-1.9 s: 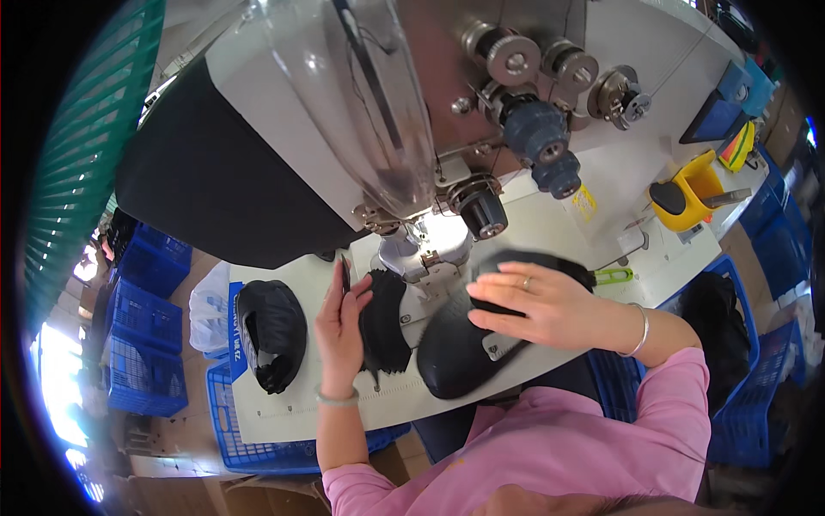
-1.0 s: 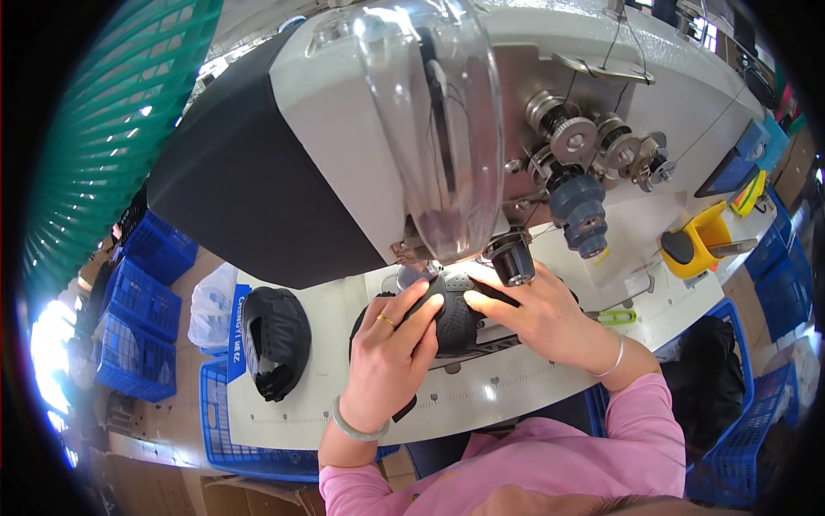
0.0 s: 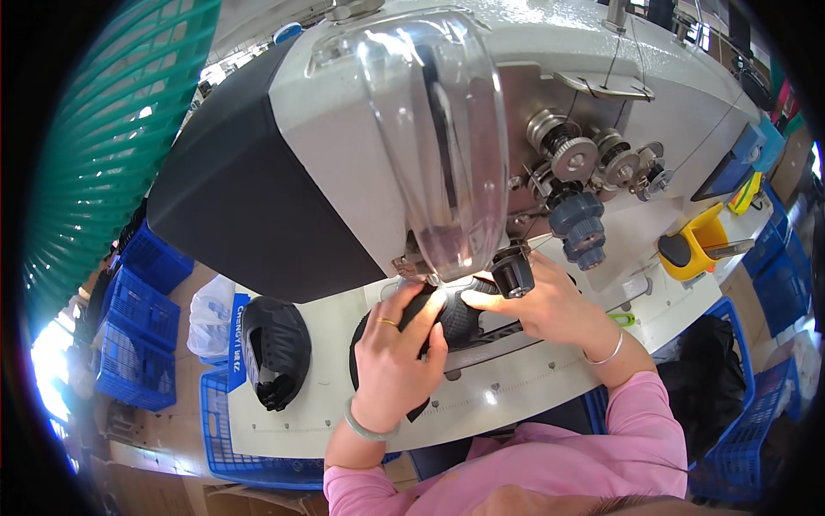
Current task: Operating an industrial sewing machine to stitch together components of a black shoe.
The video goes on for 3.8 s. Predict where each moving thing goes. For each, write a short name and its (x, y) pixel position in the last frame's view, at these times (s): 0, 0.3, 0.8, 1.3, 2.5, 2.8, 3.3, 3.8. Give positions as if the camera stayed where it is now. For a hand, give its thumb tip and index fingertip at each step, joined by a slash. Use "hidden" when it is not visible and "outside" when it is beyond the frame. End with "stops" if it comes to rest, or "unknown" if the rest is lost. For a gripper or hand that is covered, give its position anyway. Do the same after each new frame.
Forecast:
black shoe upper: (487, 315) (489, 318) (489, 314) (498, 283) (500, 289) (494, 301) (487, 298) (482, 293)
curved black trim strip: (420, 333) (412, 351) (414, 342) (422, 338) (426, 340) (430, 347) (444, 345) (457, 335)
left hand: (428, 324)/(437, 298) (419, 315)/(425, 296) (422, 323)/(433, 300) (423, 320)/(431, 292) (429, 321)/(430, 294) (411, 341)/(425, 298) (406, 337)/(434, 308) (413, 336)/(437, 302)
right hand: (514, 306)/(471, 298) (509, 310)/(471, 298) (505, 301)/(467, 291) (472, 334)/(460, 295) (470, 311)/(458, 286) (474, 302)/(470, 286) (479, 291)/(493, 287) (482, 317)/(464, 280)

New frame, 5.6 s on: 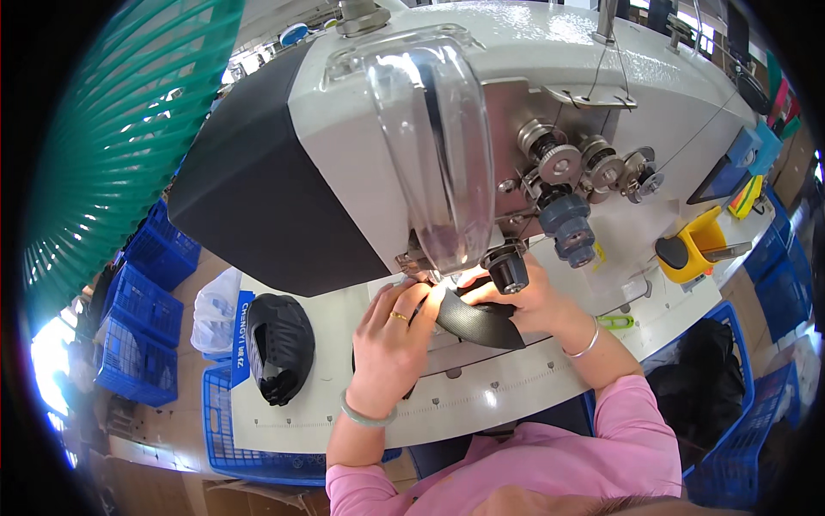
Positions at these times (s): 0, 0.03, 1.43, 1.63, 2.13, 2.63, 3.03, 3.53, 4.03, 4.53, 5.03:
curved black trim strip: (464, 317) (464, 317) (445, 282) (456, 310) (455, 312) (453, 298) (457, 315) (456, 315) (448, 297) (455, 316) (453, 311)
right hand: (475, 319)/(464, 301) (476, 319)/(464, 301) (490, 313)/(466, 303) (482, 312)/(459, 297) (476, 319)/(460, 297) (484, 330)/(454, 308) (484, 331)/(459, 313) (475, 332)/(454, 314) (451, 333)/(444, 308) (474, 335)/(454, 318) (470, 335)/(462, 317)

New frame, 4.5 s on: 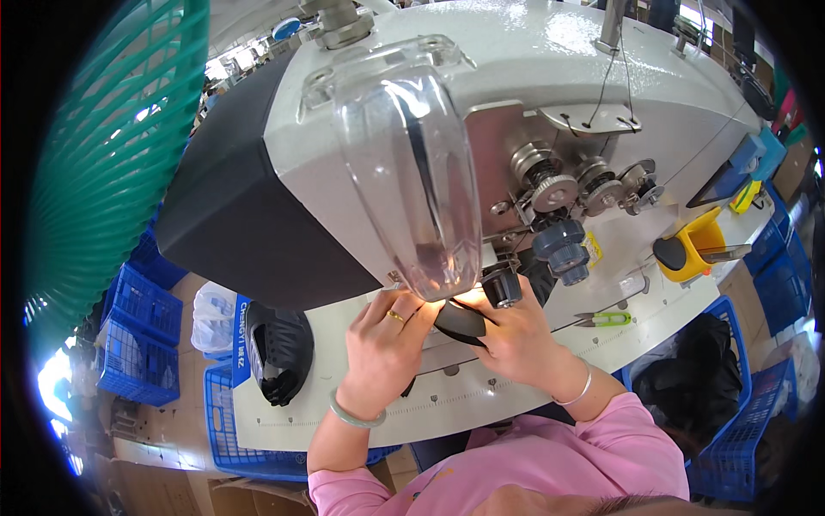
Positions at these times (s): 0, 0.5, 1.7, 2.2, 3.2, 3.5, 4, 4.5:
black shoe upper: (490, 312) (489, 310) (486, 306) (487, 306) (484, 302) (482, 304) (481, 299) (482, 296)
curved black trim strip: (451, 317) (449, 312) (447, 316) (450, 312) (443, 302) (443, 318) (446, 312) (445, 305)
left hand: (420, 321)/(433, 308) (415, 320)/(433, 302) (414, 320)/(432, 304) (413, 317)/(434, 300) (413, 306)/(425, 289) (411, 324)/(430, 303) (416, 323)/(434, 301) (420, 313)/(431, 294)
right hand: (471, 334)/(451, 318) (467, 335)/(459, 317) (466, 340)/(452, 319) (481, 330)/(458, 312) (452, 336)/(447, 315) (470, 335)/(458, 318) (475, 327)/(455, 310) (471, 328)/(452, 307)

